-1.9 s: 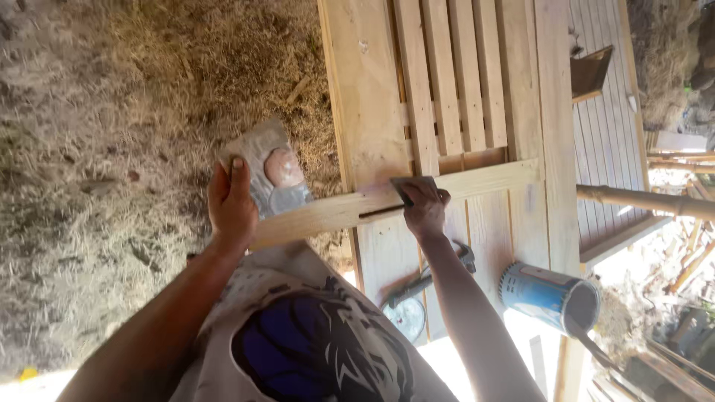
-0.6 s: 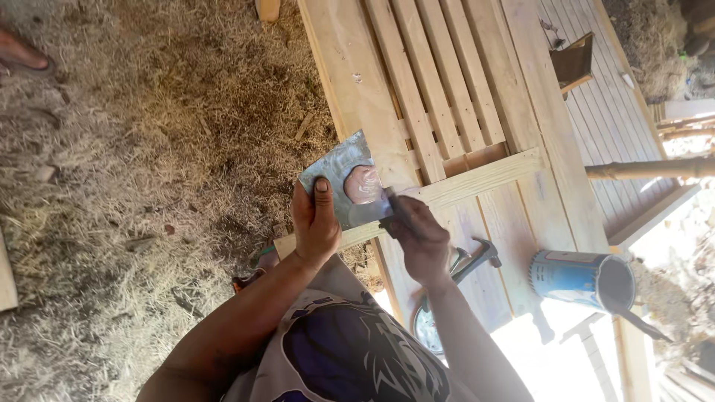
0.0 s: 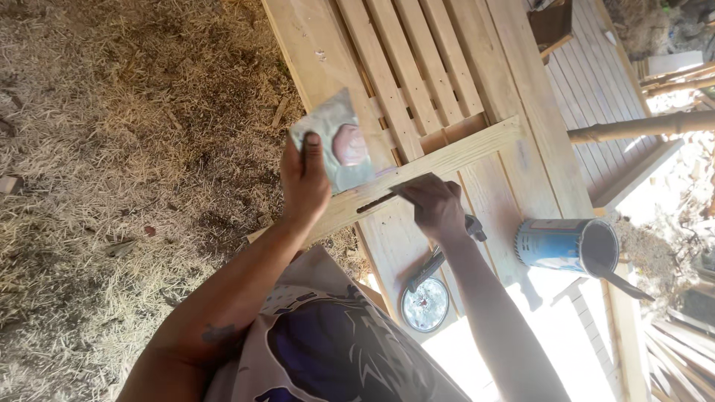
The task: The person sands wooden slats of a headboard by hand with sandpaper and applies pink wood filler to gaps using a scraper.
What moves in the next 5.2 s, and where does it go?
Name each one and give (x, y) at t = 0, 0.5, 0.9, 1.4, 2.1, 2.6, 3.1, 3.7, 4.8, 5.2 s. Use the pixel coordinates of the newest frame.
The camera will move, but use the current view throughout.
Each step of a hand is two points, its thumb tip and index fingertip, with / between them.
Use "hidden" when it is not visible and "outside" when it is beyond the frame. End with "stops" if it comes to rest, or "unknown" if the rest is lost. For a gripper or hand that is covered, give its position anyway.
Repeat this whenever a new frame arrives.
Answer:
metal plate with pink filler: (334, 143) (266, 187) (263, 188) (253, 191) (246, 194) (289, 173) (333, 158) (295, 164) (332, 127) (373, 134)
dark flat metal scraper: (419, 189) (403, 181) (361, 196) (367, 198) (336, 209) (357, 207) (385, 200) (407, 171) (386, 181) (431, 173)
left hand: (313, 141)/(320, 147) (244, 184)/(253, 180) (240, 186)/(249, 179) (229, 189)/(240, 183) (222, 194)/(234, 190) (262, 177)/(271, 166) (319, 151)/(326, 156) (275, 156)/(282, 151) (306, 125)/(317, 117) (357, 126)/(364, 125)
right hand: (414, 195)/(395, 188) (411, 188)/(394, 178) (368, 207)/(363, 197) (363, 205)/(352, 198) (344, 218)/(338, 206) (349, 216)/(344, 192) (381, 212)/(360, 204) (405, 184)/(395, 173) (385, 196)/(381, 168) (415, 197)/(407, 174)

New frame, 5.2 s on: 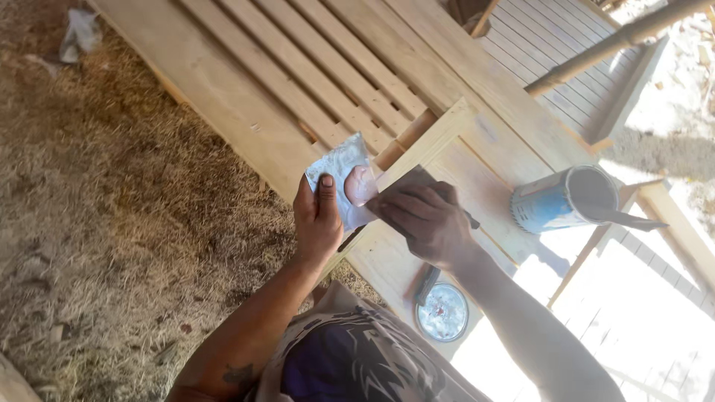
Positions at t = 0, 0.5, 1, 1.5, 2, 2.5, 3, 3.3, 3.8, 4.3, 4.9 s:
metal plate with pink filler: (343, 182) (349, 195) (356, 183) (356, 172) (347, 174) (337, 178) (382, 160) (375, 165) (340, 152) (333, 172) (330, 169)
dark flat metal scraper: (402, 198) (470, 136) (453, 132) (467, 134) (475, 122) (465, 139) (434, 183) (442, 173) (478, 146) (472, 127) (454, 116)
left hand: (325, 183)/(333, 177) (333, 186)/(326, 180) (343, 171)/(336, 173) (343, 158)/(335, 163) (334, 161)/(325, 166) (323, 175)/(316, 175) (361, 160)/(363, 151) (359, 159)/(365, 152) (324, 150)/(322, 150) (320, 161)/(314, 172) (316, 160)/(313, 168)
right hand: (399, 223)/(380, 210) (478, 143)/(460, 136) (461, 137)/(444, 132) (474, 135)/(461, 131) (477, 132)/(467, 124) (469, 146)/(456, 142) (438, 196)/(431, 173) (431, 194)/(419, 182) (478, 152)/(453, 149) (467, 142)/(460, 135) (461, 118)/(451, 116)

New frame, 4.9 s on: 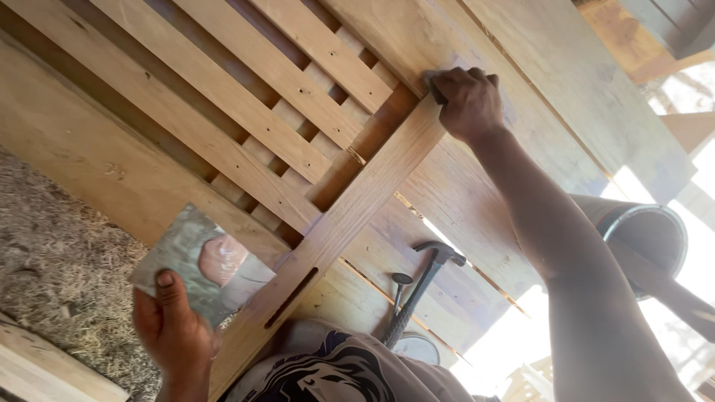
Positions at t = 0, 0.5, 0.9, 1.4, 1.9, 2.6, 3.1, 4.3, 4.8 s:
metal plate with pink filler: (202, 266) (199, 277) (200, 277) (208, 289) (190, 304) (198, 290) (189, 303) (182, 337) (239, 307)
dark flat metal scraper: (437, 85) (452, 100) (484, 114) (435, 104) (476, 80) (491, 113) (479, 111) hidden (359, 268)
left hand: (164, 277)/(177, 269) (160, 285)/(175, 275) (164, 285)/(178, 276) (173, 298)/(183, 286) (156, 314)/(170, 301) (167, 302)/(178, 293) (158, 320)/(172, 311) (159, 353)/(170, 336) (202, 342)/(198, 304)
right hand: (448, 89)/(433, 84) (459, 106)/(435, 101) (492, 129)/(471, 109) (435, 120)/(437, 109) (487, 89)/(471, 76) (516, 130)/(481, 130) (502, 127)/(466, 127) (429, 83)/(423, 73) (418, 274)/(403, 257)

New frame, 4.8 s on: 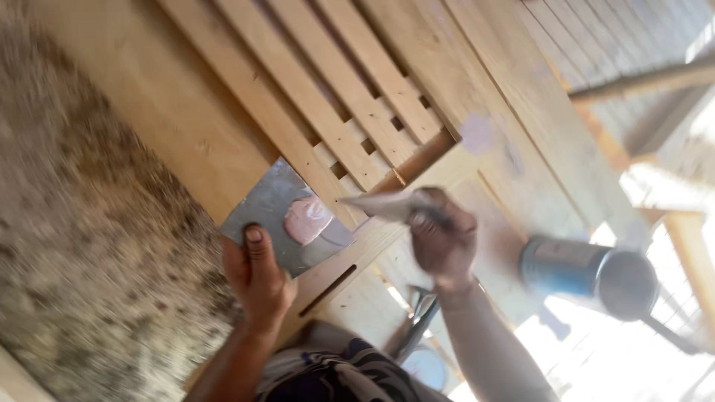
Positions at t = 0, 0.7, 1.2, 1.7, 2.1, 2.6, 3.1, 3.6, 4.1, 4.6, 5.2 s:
metal plate with pink filler: (286, 218) (383, 265) (335, 197) (296, 154) (302, 159) (291, 160) (295, 153) (288, 151) (264, 166) (297, 164) (216, 263)
dark flat metal scraper: (391, 205) (502, 342) (489, 223) (491, 98) (501, 101) (508, 92) (513, 89) (522, 72) (517, 87) (468, 142) (330, 280)
left hand: (254, 236)/(251, 210) (355, 260)/(365, 231) (308, 199)/(294, 163) (286, 124)/(265, 111) (288, 111)/(267, 100) (281, 111)/(261, 99) (286, 111)/(265, 99) (268, 108)/(249, 96) (247, 106)/(229, 93) (267, 163)/(255, 135) (168, 280)/(175, 234)
right hand: (441, 216)/(430, 200) (485, 356)/(491, 346) (498, 227)/(492, 206) (499, 93)/(495, 87) (508, 96)/(502, 92) (515, 86)/(507, 87) (520, 89)/(514, 86) (530, 64)/(529, 66) (528, 78)/(527, 79) (468, 161)/(470, 143) (331, 295)/(322, 271)

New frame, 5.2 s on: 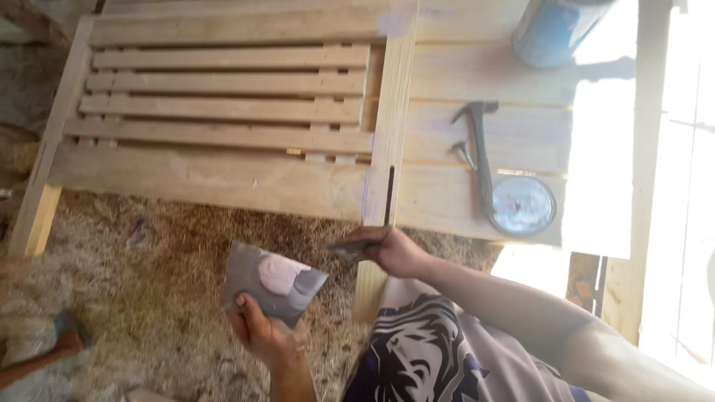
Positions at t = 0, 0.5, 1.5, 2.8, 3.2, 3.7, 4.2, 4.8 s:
metal plate with pink filler: (273, 284) (292, 285) (290, 284) (284, 296) (264, 291) (247, 323) (117, 364) (112, 289)
dark flat metal scraper: (353, 248) (368, 288) (372, 222) (384, 194) (327, 281) (290, 256) (335, 199) (291, 184)
left hand: (244, 301)/(243, 283) (263, 297)/(264, 272) (261, 288)/(256, 276) (253, 303)/(253, 288) (239, 306)/(237, 286) (216, 333)/(229, 308) (129, 360)/(102, 355) (72, 268)/(88, 253)
right hand: (366, 258)/(341, 245) (386, 309)/(361, 305) (372, 233)/(370, 213) (386, 199)/(379, 187) (334, 291)/(317, 268) (280, 245)/(265, 220) (341, 175)/(330, 174) (299, 159)/(279, 167)

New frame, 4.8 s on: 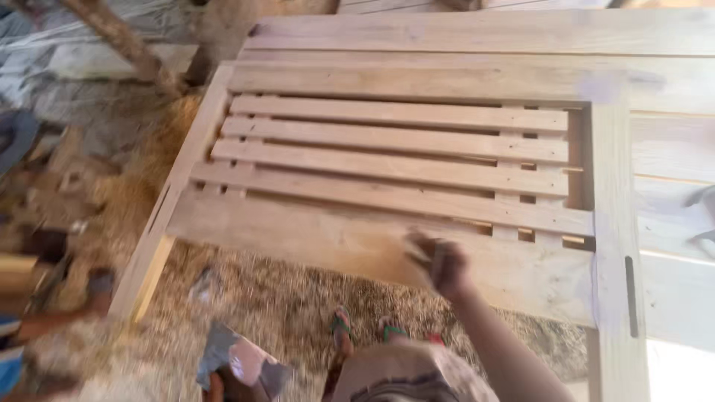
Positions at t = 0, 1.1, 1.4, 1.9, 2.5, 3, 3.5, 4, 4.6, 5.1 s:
metal plate with pink filler: (244, 363) (311, 205) (332, 191) (302, 225) (299, 249) (296, 249) (286, 240) (297, 224) (301, 216) (313, 194)
dark flat metal scraper: (437, 261) (321, 198) (326, 203) (390, 213) (398, 223) (387, 219) (398, 241) (421, 237) (418, 215) (360, 191)
left hand: (208, 328)/(218, 306) (295, 197)/(311, 199) (320, 190)/(334, 195) (283, 224)/(296, 221) (279, 249)/(291, 245) (279, 247)/(292, 243) (270, 238)/(281, 235) (276, 218)/(289, 216) (279, 208)/(290, 207) (291, 194)/(301, 183)
right hand: (456, 238)/(424, 237) (322, 207)/(311, 203) (322, 210)/(317, 207) (391, 217)/(390, 206) (406, 229)/(401, 219) (391, 227)/(388, 215) (399, 250)/(387, 244) (420, 236)/(411, 234) (411, 221)/(421, 217) (364, 203)/(362, 189)

